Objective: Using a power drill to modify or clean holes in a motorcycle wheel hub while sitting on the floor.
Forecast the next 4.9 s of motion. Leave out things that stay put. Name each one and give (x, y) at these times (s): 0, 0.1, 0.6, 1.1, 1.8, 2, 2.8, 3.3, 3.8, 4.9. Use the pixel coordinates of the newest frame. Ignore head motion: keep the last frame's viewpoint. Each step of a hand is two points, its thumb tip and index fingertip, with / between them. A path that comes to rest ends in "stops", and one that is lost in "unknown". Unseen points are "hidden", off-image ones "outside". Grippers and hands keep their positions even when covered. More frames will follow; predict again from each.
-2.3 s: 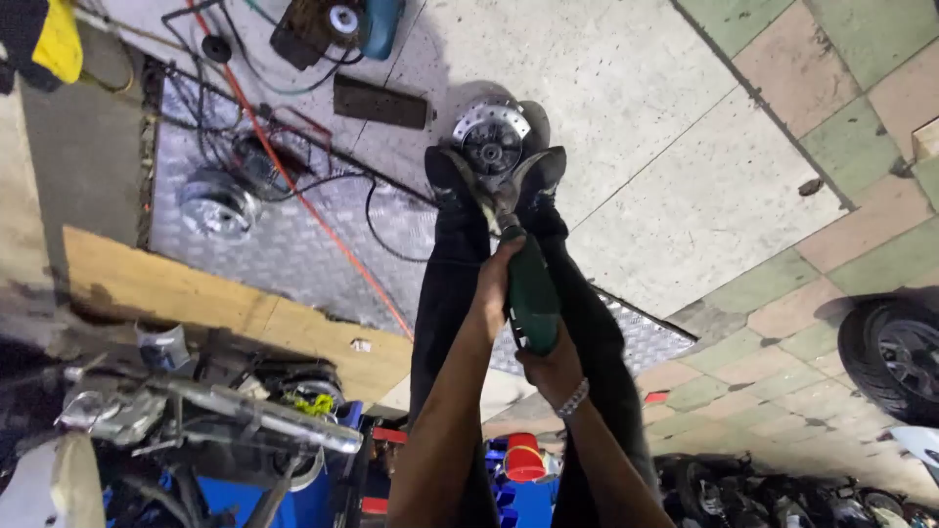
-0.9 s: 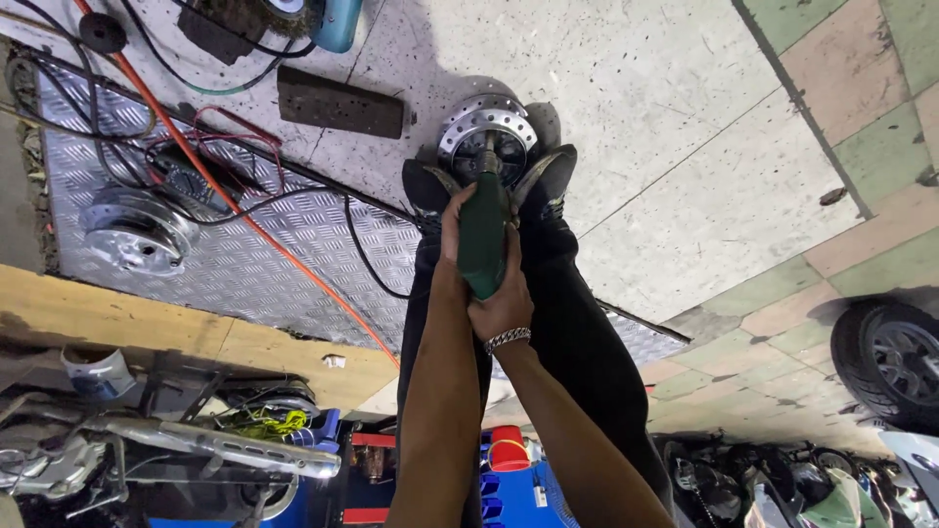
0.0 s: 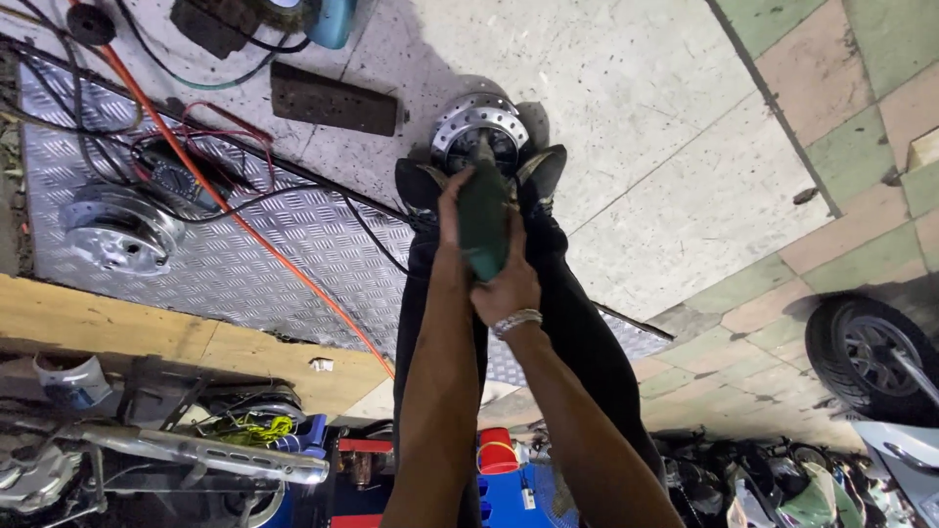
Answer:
green power drill: (481, 217) (501, 218) (504, 209) (513, 201) (500, 177) (499, 177) (471, 195) (442, 191) (421, 178) (504, 212)
left hand: (473, 188)/(494, 169) (493, 172)/(497, 172) (474, 164)/(480, 173) (470, 153)/(486, 162) (459, 149)/(480, 148) (457, 153)/(479, 152) (465, 158)/(475, 160) (456, 159)/(472, 158) (451, 169)/(471, 162) (496, 167)/(509, 166)
right hand: (481, 281)/(514, 211) (492, 277)/(525, 204) (508, 269)/(518, 204) (521, 257)/(518, 188) (520, 233)/(510, 164) (521, 225)/(511, 160) (461, 254)/(483, 186) (434, 254)/(452, 182) (413, 223)/(427, 166) (491, 263)/(513, 199)

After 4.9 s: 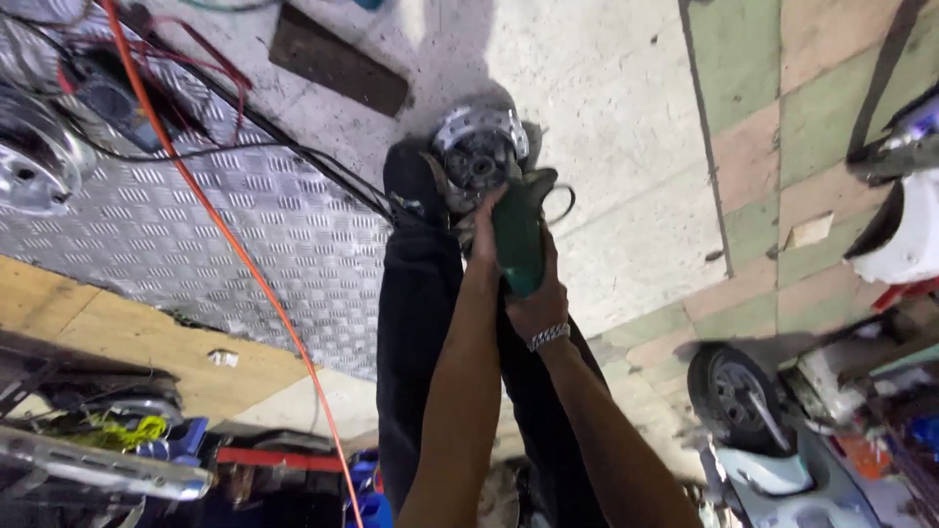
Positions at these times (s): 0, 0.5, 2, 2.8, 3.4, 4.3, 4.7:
green power drill: (518, 235) (545, 230) (564, 235) (562, 227) (491, 236) (514, 233) (552, 243)
left hand: (510, 185)/(516, 185) (530, 168)/(531, 181) (547, 177)/(528, 192) (545, 177)/(527, 193) (494, 191)/(510, 194) (507, 192)/(512, 196) (527, 187)/(520, 194)
right hand: (508, 290)/(542, 226) (526, 286)/(558, 223) (549, 302)/(552, 259) (550, 294)/(555, 252) (496, 298)/(529, 222) (519, 295)/(548, 224) (536, 302)/(549, 250)

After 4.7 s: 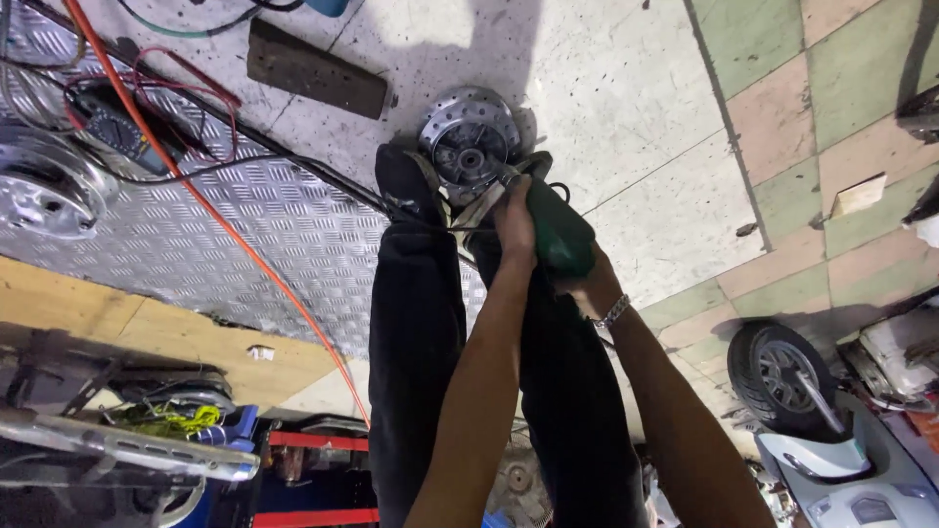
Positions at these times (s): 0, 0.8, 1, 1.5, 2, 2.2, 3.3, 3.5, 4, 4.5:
green power drill: (556, 230) (555, 225) (551, 217) (526, 220) (508, 218) (495, 226) (530, 220) (553, 218) (551, 235) (543, 232)
left hand: (527, 176)/(523, 183) (524, 172)/(516, 182) (513, 171)/(519, 175) (496, 171)/(505, 178) (491, 197)/(505, 195) (489, 202)/(506, 194) (488, 179)/(503, 190) (515, 178)/(519, 197) (530, 195)/(535, 202) (516, 188)/(520, 195)
right hand: (542, 291)/(554, 238) (547, 284)/(558, 243) (552, 278)/(555, 223) (529, 272)/(542, 206) (514, 287)/(536, 218) (507, 291)/(532, 219) (545, 270)/(532, 200) (561, 273)/(555, 232) (553, 287)/(568, 213) (554, 280)/(561, 211)

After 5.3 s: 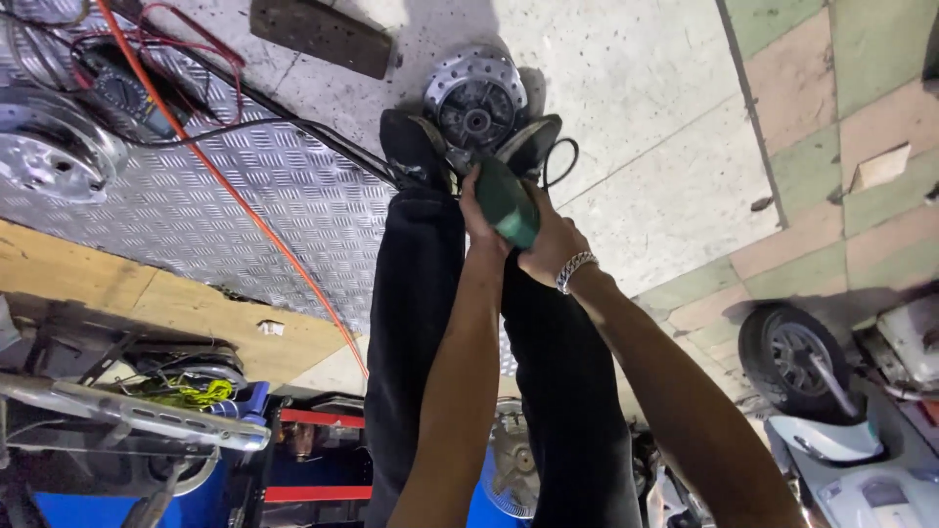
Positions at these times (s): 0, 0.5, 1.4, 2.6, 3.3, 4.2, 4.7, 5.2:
green power drill: (503, 199) (499, 184) (488, 193) (496, 194) (480, 190) (466, 163) (483, 154) (478, 162)
left hand: (478, 167)/(491, 169) (464, 149)/(481, 153) (470, 166)/(500, 165) (478, 153)/(485, 152) (456, 156)/(470, 158) (445, 134)/(470, 127) (457, 112)/(475, 114) (451, 126)/(462, 127)
right hand: (522, 254)/(528, 185) (519, 231)/(512, 166) (506, 253)/(513, 181) (513, 251)/(524, 176) (491, 245)/(501, 172) (478, 225)/(499, 144) (503, 216)/(513, 135) (485, 199)/(498, 136)

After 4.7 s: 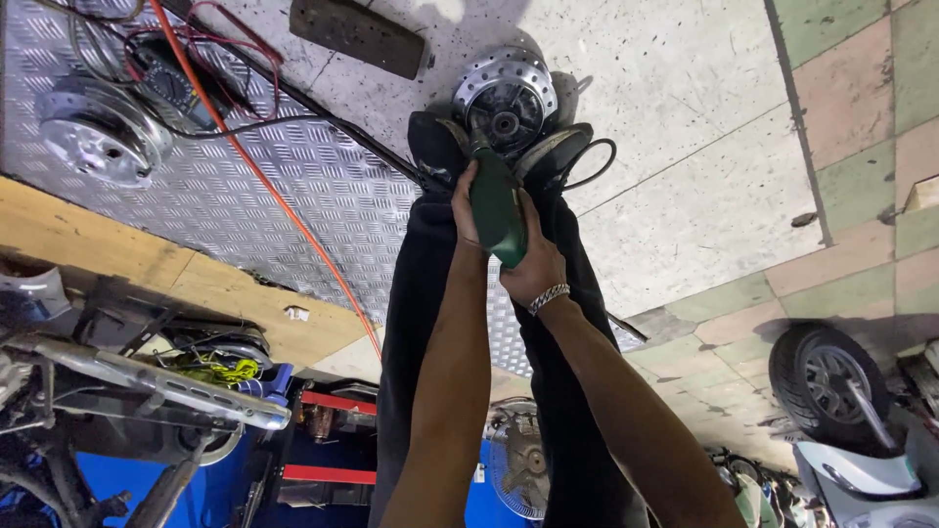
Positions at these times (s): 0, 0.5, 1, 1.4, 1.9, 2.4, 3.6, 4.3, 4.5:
green power drill: (496, 205) (493, 203) (466, 211) (463, 215) (506, 208) (478, 196) (504, 176) (503, 170) (548, 199)
left hand: (473, 163)/(490, 166) (470, 162)/(481, 159) (465, 168)/(478, 164) (469, 169)/(484, 167) (479, 165)/(491, 166) (471, 146)/(488, 149) (482, 132)/(490, 137) (487, 118)/(502, 130) (454, 134)/(465, 148)
right hand: (512, 265)/(526, 190) (495, 249)/(512, 188) (460, 261)/(492, 197) (460, 270)/(486, 204) (509, 261)/(525, 193) (480, 263)/(507, 189) (504, 234)/(518, 163) (509, 237)/(532, 157) (541, 261)/(571, 185)

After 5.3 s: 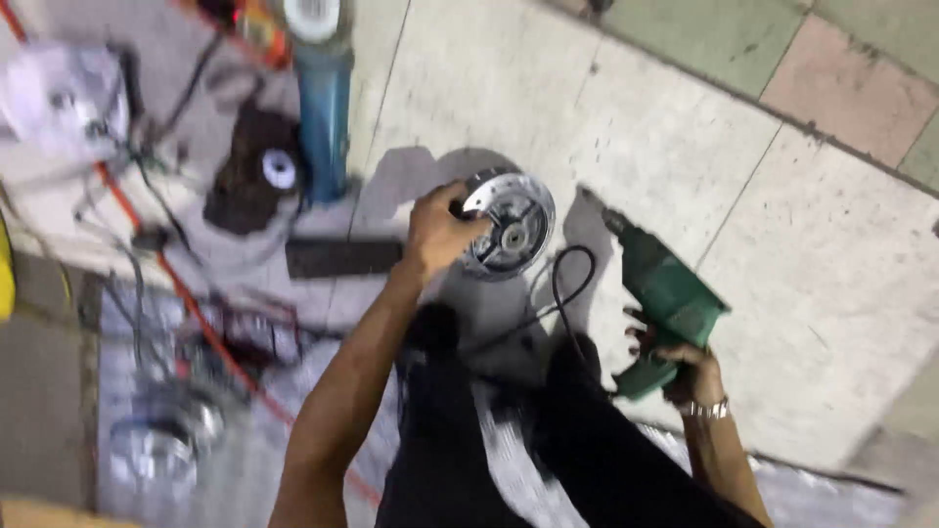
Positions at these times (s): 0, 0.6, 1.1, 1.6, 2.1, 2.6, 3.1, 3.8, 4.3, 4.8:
green power drill: (666, 293) (620, 293) (617, 297) (617, 295) (642, 283) (636, 289) (624, 298) (647, 306) (632, 314) (741, 223)
silver motorcycle wheel hub: (503, 224) (499, 145) (499, 145) (507, 137) (499, 164) (503, 167) (516, 164) (537, 178) (588, 187) (580, 69)
left hand: (489, 224)/(469, 204) (476, 205)/(504, 184) (490, 208)/(507, 186) (507, 192)/(517, 178) (439, 164)/(442, 164) (446, 162)/(450, 163) (458, 149)/(463, 153) (528, 232)/(533, 223) (547, 296)/(562, 266) (384, 358)/(362, 354)
right hand: (666, 355)/(648, 315) (609, 347)/(604, 321) (608, 348)/(602, 334) (605, 343)/(602, 331) (618, 313)/(613, 310) (616, 320)/(609, 310) (598, 335)/(606, 314) (627, 363)/(645, 310) (652, 388)/(657, 333) (738, 307)/(744, 258)

